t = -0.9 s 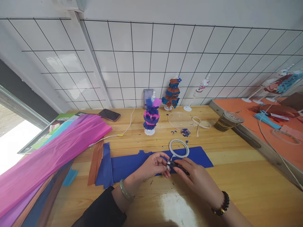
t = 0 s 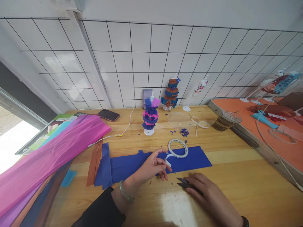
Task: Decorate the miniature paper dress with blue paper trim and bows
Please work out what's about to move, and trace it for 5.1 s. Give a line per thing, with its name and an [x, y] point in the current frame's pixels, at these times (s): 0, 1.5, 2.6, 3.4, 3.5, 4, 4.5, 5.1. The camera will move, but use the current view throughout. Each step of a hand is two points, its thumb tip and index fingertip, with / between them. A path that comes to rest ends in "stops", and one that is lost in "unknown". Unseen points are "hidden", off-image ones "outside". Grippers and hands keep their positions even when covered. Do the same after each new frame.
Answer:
left hand: [168, 167]/[167, 153] [174, 178]/[175, 163] [172, 173]/[177, 163] [168, 167]/[174, 161] [169, 167]/[175, 162] [169, 166]/[174, 161] [168, 164]/[172, 161] [168, 164]/[173, 159]
right hand: [188, 189]/[184, 182] [177, 165]/[175, 165] [178, 166]/[172, 159] [177, 166]/[170, 157] [176, 166]/[168, 157] [176, 166]/[168, 157] [175, 163]/[172, 161] [174, 160]/[172, 159]

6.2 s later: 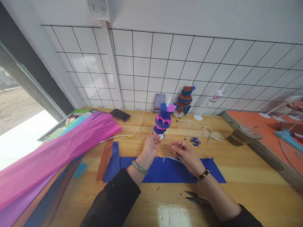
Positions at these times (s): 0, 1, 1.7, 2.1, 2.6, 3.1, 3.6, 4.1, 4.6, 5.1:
left hand: [158, 135]/[155, 134] [159, 133]/[150, 127] [159, 133]/[151, 125] [159, 132]/[153, 124] [159, 132]/[153, 124] [159, 130]/[154, 124] [159, 130]/[154, 123] [158, 130]/[154, 123] [160, 130]/[155, 122] [162, 130]/[155, 122]
right hand: [172, 146]/[172, 144] [163, 130]/[169, 129] [161, 129]/[169, 128] [161, 128]/[169, 128] [161, 128]/[166, 128] [160, 129]/[165, 126] [161, 128]/[165, 126] [161, 128]/[165, 128] stops

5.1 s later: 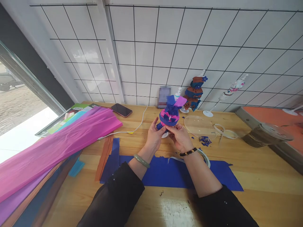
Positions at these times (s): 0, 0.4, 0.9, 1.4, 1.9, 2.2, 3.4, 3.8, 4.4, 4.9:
small blue paper bow: hidden hidden hidden hidden [163, 159] [163, 145] [165, 129] [164, 130] hidden hidden
left hand: [167, 127]/[159, 117] [167, 126]/[158, 117] [163, 126]/[158, 118] [164, 126]/[158, 118] [164, 126]/[159, 119] [165, 126]/[159, 119] [164, 127]/[159, 119] [163, 126]/[158, 119] [159, 127]/[157, 119] [165, 128]/[157, 119]
right hand: [166, 125]/[171, 126] [166, 126]/[170, 125] [169, 126]/[172, 126] [163, 157]/[161, 156] [163, 160]/[163, 160] [164, 145]/[165, 145] [164, 125]/[166, 125] [164, 125]/[167, 125] [166, 130]/[170, 130] [168, 134]/[170, 134]

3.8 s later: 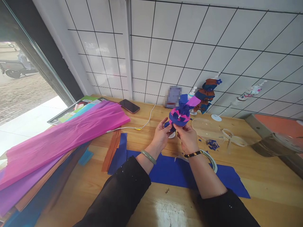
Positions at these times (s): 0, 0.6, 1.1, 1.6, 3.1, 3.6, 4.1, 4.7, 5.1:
white double-sided tape roll: [205, 163] [205, 163] hidden hidden [205, 159] [212, 157] [211, 157] [209, 158] [209, 158]
left hand: [173, 125]/[167, 118] [169, 125]/[166, 118] [175, 127]/[166, 117] [166, 122]/[164, 119] [153, 121]/[157, 127] [190, 143]/[188, 147] [193, 146]/[198, 154] [188, 147]/[188, 145] [200, 160]/[195, 151]
right hand: [174, 124]/[177, 125] [177, 130]/[179, 129] [179, 133]/[179, 133] [179, 143]/[179, 142] [203, 169]/[201, 170] [208, 168]/[206, 167] [207, 168]/[205, 167] [205, 168]/[204, 168] [204, 167]/[201, 165]

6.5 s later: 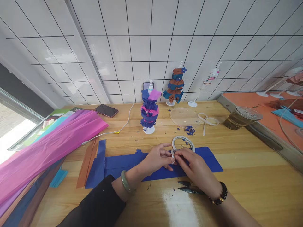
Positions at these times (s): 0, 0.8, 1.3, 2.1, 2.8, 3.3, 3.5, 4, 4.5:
black thread snips: [190, 187] [190, 187] [190, 187] [192, 182] [184, 161] [183, 161] [184, 161] [186, 162] [192, 181]
left hand: [178, 160]/[173, 145] [179, 160]/[174, 155] [177, 153]/[174, 158] [175, 156]/[172, 153] [177, 162]/[174, 154] [178, 162]/[175, 155] [178, 163]/[175, 155] [177, 163]/[174, 150] [165, 148]/[165, 140]
right hand: [178, 157]/[175, 160] [178, 155]/[175, 157] [178, 156]/[172, 158] [204, 189]/[191, 179] [182, 163]/[179, 164] [181, 161]/[178, 164] [181, 161]/[178, 165] [184, 165]/[179, 160] [191, 186]/[185, 178]

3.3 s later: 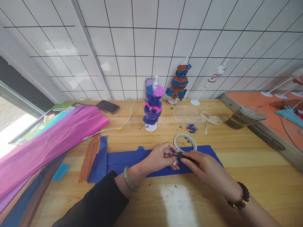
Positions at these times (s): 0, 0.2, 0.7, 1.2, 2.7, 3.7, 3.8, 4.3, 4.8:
black thread snips: [186, 158] [187, 159] [189, 160] [193, 178] [186, 181] stops
left hand: [181, 160]/[177, 153] [181, 161]/[177, 153] [180, 161]/[176, 147] [168, 146]/[168, 137] [168, 143]/[170, 146] [170, 145]/[173, 149] [169, 144]/[173, 147] [168, 143]/[177, 146] [166, 140]/[176, 144]
right hand: [184, 159]/[180, 162] [184, 159]/[181, 162] [186, 162]/[181, 157] [193, 183]/[187, 175] [175, 148]/[169, 145] [176, 148]/[173, 146] [176, 148]/[172, 145] [178, 146]/[174, 146] [178, 148]/[171, 144]

